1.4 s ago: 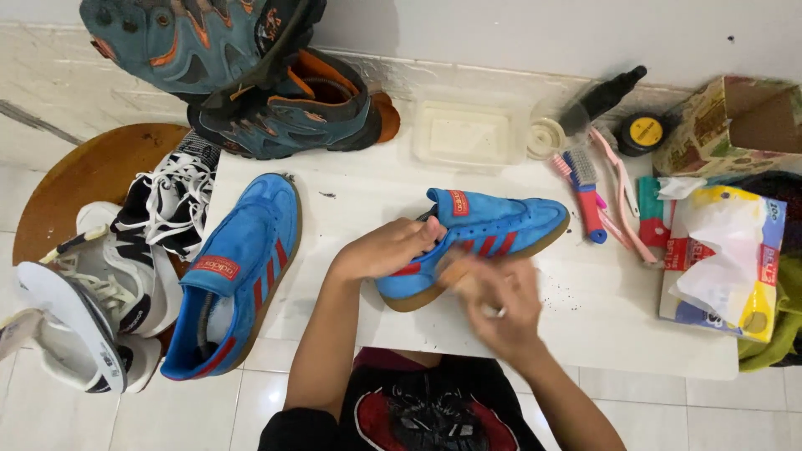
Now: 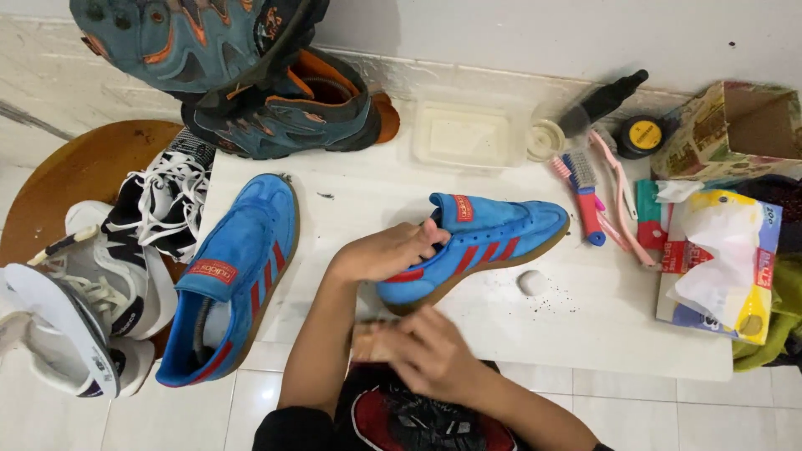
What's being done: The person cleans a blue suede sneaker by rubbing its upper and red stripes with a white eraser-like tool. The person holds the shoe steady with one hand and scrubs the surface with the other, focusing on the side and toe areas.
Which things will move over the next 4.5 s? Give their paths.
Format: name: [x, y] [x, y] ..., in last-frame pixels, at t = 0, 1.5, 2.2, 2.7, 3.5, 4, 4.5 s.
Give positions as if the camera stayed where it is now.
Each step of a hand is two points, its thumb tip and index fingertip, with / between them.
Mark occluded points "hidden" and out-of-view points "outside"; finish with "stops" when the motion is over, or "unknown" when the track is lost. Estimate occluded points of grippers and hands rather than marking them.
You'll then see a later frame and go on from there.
wooden shoe brush: [373, 341] [550, 247] [578, 268] [587, 267] stops
left hand: [430, 220]/[451, 239] [438, 218]/[449, 247] [439, 243]/[404, 249] [424, 243]/[436, 261] [425, 247]/[422, 274] [427, 252]/[410, 277] [429, 251]/[413, 279]
right hand: [389, 348]/[382, 336] [546, 248]/[562, 247] [560, 256]/[585, 243] [446, 298]/[446, 257] [444, 317]/[442, 281] [445, 320]/[440, 286] [435, 325]/[429, 286]

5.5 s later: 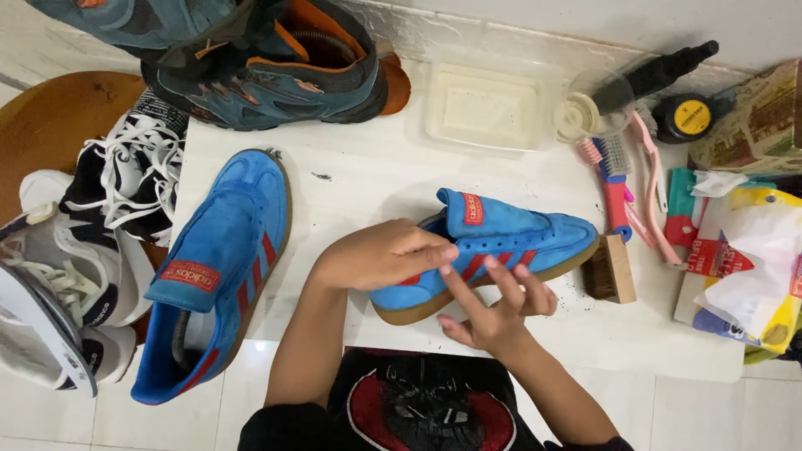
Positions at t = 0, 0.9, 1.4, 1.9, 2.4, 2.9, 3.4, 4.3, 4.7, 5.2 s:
blue suede sneaker with red stripes: [486, 253] [487, 254] [487, 251] [501, 250] stops
white eraser block: hidden hidden [556, 286] [489, 286] [460, 298] [486, 275] [479, 284] [486, 275] [472, 286] [486, 272]
left hand: [447, 247]/[457, 271] [445, 261]/[413, 269] [427, 284]/[420, 273] [425, 306]/[434, 281] [426, 305]/[438, 284] [424, 306]/[436, 282] [422, 304]/[437, 281] [422, 303]/[463, 248] [424, 302]/[465, 247] [429, 308]/[466, 247]
right hand: [438, 323]/[444, 273] [566, 284]/[590, 262] [549, 286]/[564, 275] [468, 292]/[499, 282] [444, 312]/[464, 298] [465, 282]/[491, 276] [459, 291]/[483, 284] [470, 281]/[486, 274] [456, 293]/[471, 283] [471, 277]/[488, 264]

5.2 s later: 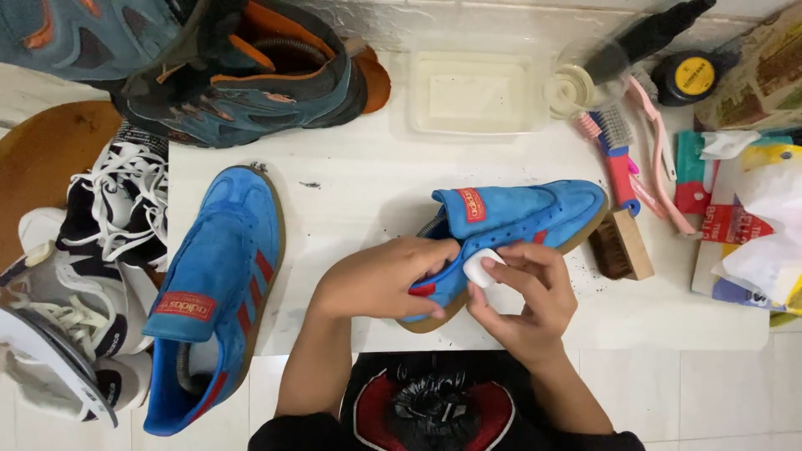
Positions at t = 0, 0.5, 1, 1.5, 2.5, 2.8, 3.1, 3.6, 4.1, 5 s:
white eraser block: [485, 269] [491, 279] [487, 287] [472, 302] [491, 278] [487, 278] [489, 279] [472, 301] stops
left hand: [433, 309]/[465, 242] [462, 254]/[465, 271] [462, 257]/[458, 281] [463, 256]/[456, 281] [470, 253]/[442, 278] [468, 251]/[440, 278] [459, 253]/[451, 281] [472, 256]/[448, 279] [472, 258]/[443, 280] [461, 253]/[457, 278]
right hand: [472, 274]/[488, 260] [472, 284]/[492, 271] [472, 290]/[481, 281] [457, 305]/[464, 295] [469, 278]/[491, 268] [466, 277]/[485, 269] [466, 282]/[483, 274] [451, 311]/[472, 296] [456, 305]/[472, 300] [462, 304]/[479, 296]

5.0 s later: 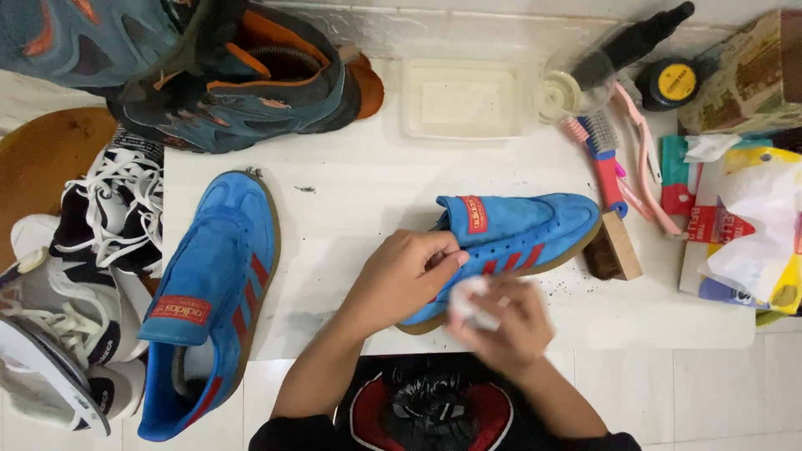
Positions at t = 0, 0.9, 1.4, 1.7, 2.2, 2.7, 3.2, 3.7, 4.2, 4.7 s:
white eraser block: [471, 301] [482, 289] [479, 293] [473, 298] [469, 310] [498, 281] [464, 307] [485, 286] [482, 287] [455, 308]
left hand: [455, 254]/[451, 279] [457, 258]/[453, 283] [465, 255]/[439, 280] [466, 255]/[442, 281] [470, 260]/[443, 285] [459, 259]/[456, 284] [460, 259]/[456, 283] [459, 261]/[457, 285] [460, 264]/[455, 287] [471, 260]/[446, 283]
right hand: [457, 305]/[473, 297] [465, 294]/[481, 287] [459, 295]/[482, 290] [452, 306]/[472, 289] [450, 319]/[465, 302] [483, 284]/[496, 277] [452, 308]/[455, 301] [466, 290]/[484, 286] [469, 295]/[483, 288] [443, 312]/[453, 303]

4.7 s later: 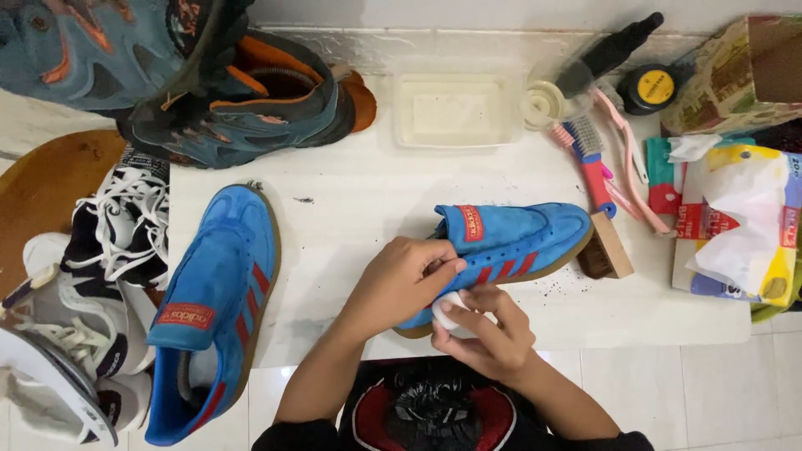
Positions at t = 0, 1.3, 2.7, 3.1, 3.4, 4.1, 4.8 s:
white eraser block: [450, 311] [467, 294] [463, 298] [454, 312] [460, 311] [463, 306] [514, 285]
left hand: [462, 263]/[439, 286] [457, 259]/[424, 281] [444, 258]/[442, 280] [449, 263]/[449, 284] [461, 261]/[437, 285] [450, 261]/[448, 282] [484, 280]/[480, 262]
right hand: [438, 315]/[447, 305] [441, 307]/[472, 288] [453, 301]/[459, 293] [442, 319]/[444, 310] [449, 320]/[454, 304] [451, 318]/[454, 305] [495, 294]/[514, 276]

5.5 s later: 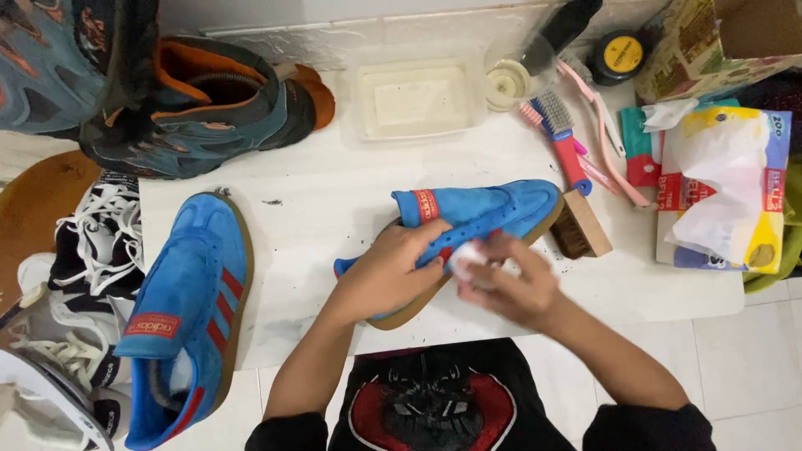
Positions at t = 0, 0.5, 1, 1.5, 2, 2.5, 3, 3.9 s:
white eraser block: [470, 261] [469, 261] [455, 273] [474, 252] [481, 241] [456, 273] [474, 250] [458, 271]
left hand: [440, 259]/[455, 239] [437, 255]/[461, 225] [436, 251]/[465, 218] stops
right hand: [456, 272]/[463, 267] [456, 269]/[460, 261] [445, 284]/[447, 279] [463, 261]/[470, 257] [471, 250]/[474, 237] [450, 286]/[447, 281] [459, 258]/[462, 250] [449, 287]/[456, 279]

